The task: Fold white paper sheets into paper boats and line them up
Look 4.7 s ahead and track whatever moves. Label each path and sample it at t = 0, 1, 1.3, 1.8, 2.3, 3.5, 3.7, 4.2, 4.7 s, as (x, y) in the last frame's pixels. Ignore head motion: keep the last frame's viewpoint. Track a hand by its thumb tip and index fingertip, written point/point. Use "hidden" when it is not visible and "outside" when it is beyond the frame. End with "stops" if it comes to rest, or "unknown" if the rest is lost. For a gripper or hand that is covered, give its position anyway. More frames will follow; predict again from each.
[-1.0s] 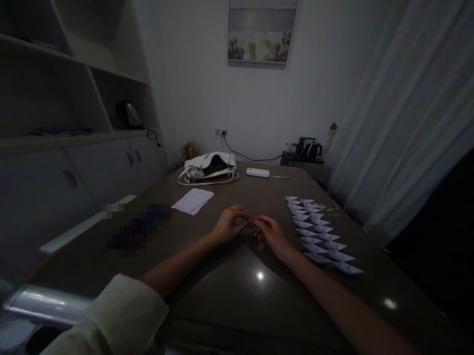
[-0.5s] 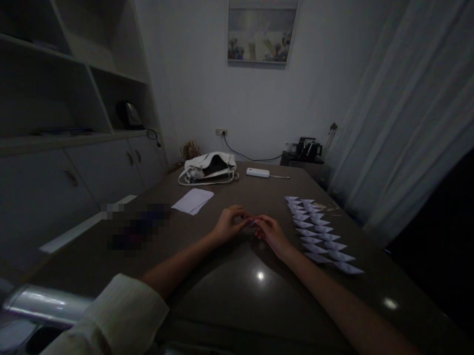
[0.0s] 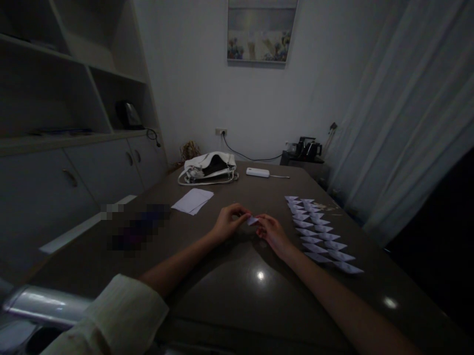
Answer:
left hand: (251, 215)/(251, 215) (249, 211)/(248, 212) (248, 210)/(247, 212) (252, 223)/(248, 219) (253, 222)/(245, 220) (253, 222)/(247, 215) (253, 222)/(248, 216) (252, 221)/(248, 227) (255, 222)/(253, 232)
right hand: (258, 219)/(256, 219) (260, 217)/(259, 219) (254, 219)/(257, 220) (252, 222)/(256, 223) (254, 220)/(258, 223) (252, 222)/(252, 226) (252, 222)/(253, 228) (253, 221)/(254, 228) (255, 220)/(258, 234)

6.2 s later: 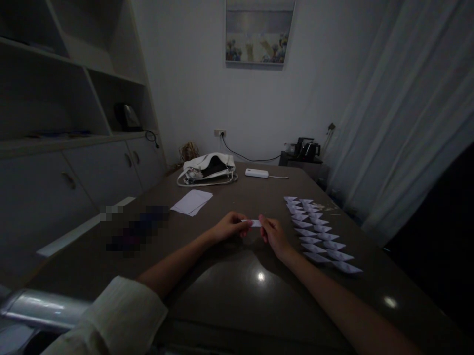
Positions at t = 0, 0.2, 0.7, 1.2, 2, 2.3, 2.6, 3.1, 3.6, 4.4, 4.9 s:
white folded paper boat: (254, 223) (254, 223) (255, 221) (253, 216) (257, 219) (258, 220) (259, 220) (261, 224) (262, 224) (263, 220) (264, 219)
right hand: (260, 214)/(262, 234) (259, 215)/(260, 234) (253, 221)/(254, 233) (256, 219)/(254, 227) (251, 223)/(251, 223) (251, 224)/(252, 224) (252, 223)/(255, 218) (252, 228)/(254, 224) (252, 228)/(254, 224) (257, 220)/(258, 219) (257, 220)/(256, 221)

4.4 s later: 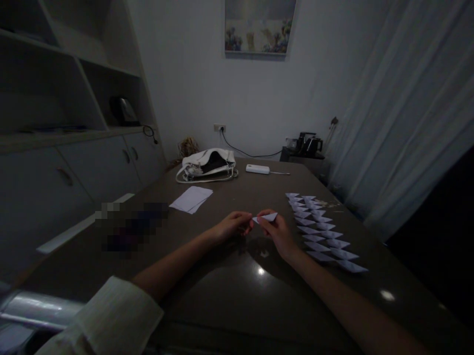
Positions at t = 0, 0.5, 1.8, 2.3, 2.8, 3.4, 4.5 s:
white folded paper boat: (264, 218) (266, 217) (264, 218) (263, 218) (265, 217) (262, 216) (255, 222)

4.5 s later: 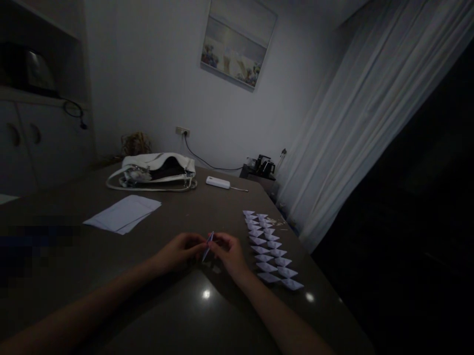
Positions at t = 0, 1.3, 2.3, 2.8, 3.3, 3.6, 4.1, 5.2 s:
white folded paper boat: (209, 246) (207, 248) (207, 247) (203, 243) (201, 242) stops
left hand: (209, 246)/(209, 251) (208, 245)/(204, 254) (203, 250)/(209, 246) (200, 244)/(207, 242) (199, 243)/(204, 241) (198, 243)/(202, 241) stops
right hand: (208, 244)/(207, 238) (209, 245)/(209, 237) (208, 245)/(210, 239) (216, 237)/(210, 236) (220, 234)/(210, 230) (220, 235)/(208, 231) (220, 236)/(208, 233) (215, 240)/(207, 234)

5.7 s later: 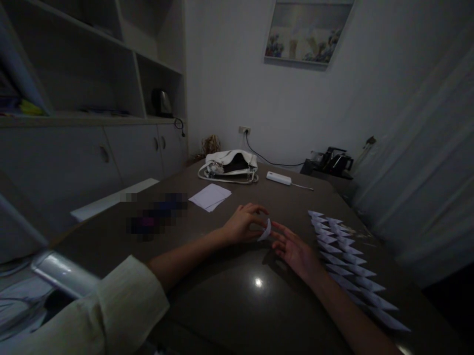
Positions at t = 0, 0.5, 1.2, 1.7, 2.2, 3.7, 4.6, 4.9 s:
white folded paper boat: (266, 231) (266, 230) (274, 238) (272, 239) (271, 239) (272, 238) (271, 236) (277, 234)
left hand: (264, 235)/(268, 230) (264, 234)/(269, 229) (273, 238)/(276, 231) (273, 237)/(271, 239) (271, 238)/(268, 240) (270, 238)/(268, 237) (268, 236)/(267, 235) (274, 237)/(272, 236)
right hand: (284, 231)/(274, 224) (284, 230)/(274, 223) (276, 237)/(275, 226) (275, 239)/(273, 229) (273, 241)/(272, 230) (277, 234)/(273, 229) stops

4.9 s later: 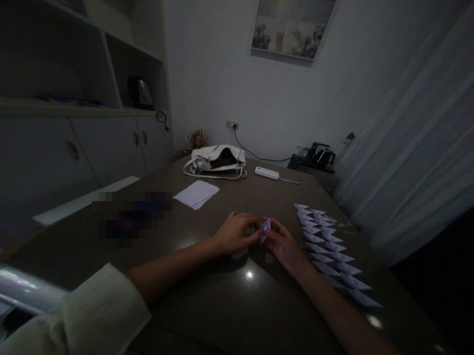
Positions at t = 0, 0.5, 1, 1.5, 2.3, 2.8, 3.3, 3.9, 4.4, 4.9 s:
white folded paper boat: (265, 230) (262, 227) (260, 228) (261, 221) (265, 223) (266, 226) (263, 227) (265, 224) (268, 226) (267, 222)
left hand: (262, 233)/(260, 232) (265, 232)/(259, 231) (262, 233)/(257, 232) (255, 225)/(256, 222) (255, 230)/(261, 225) (258, 238)/(264, 230) (261, 238)/(261, 229) (258, 230)/(262, 225) (261, 233)/(264, 227) (257, 223)/(257, 220)
right hand: (265, 231)/(265, 220) (267, 230)/(265, 221) (264, 233)/(262, 223) (269, 227)/(265, 220) (270, 226)/(269, 222) (273, 224)/(270, 222) (269, 227)/(268, 222) (274, 221)/(268, 225) stops

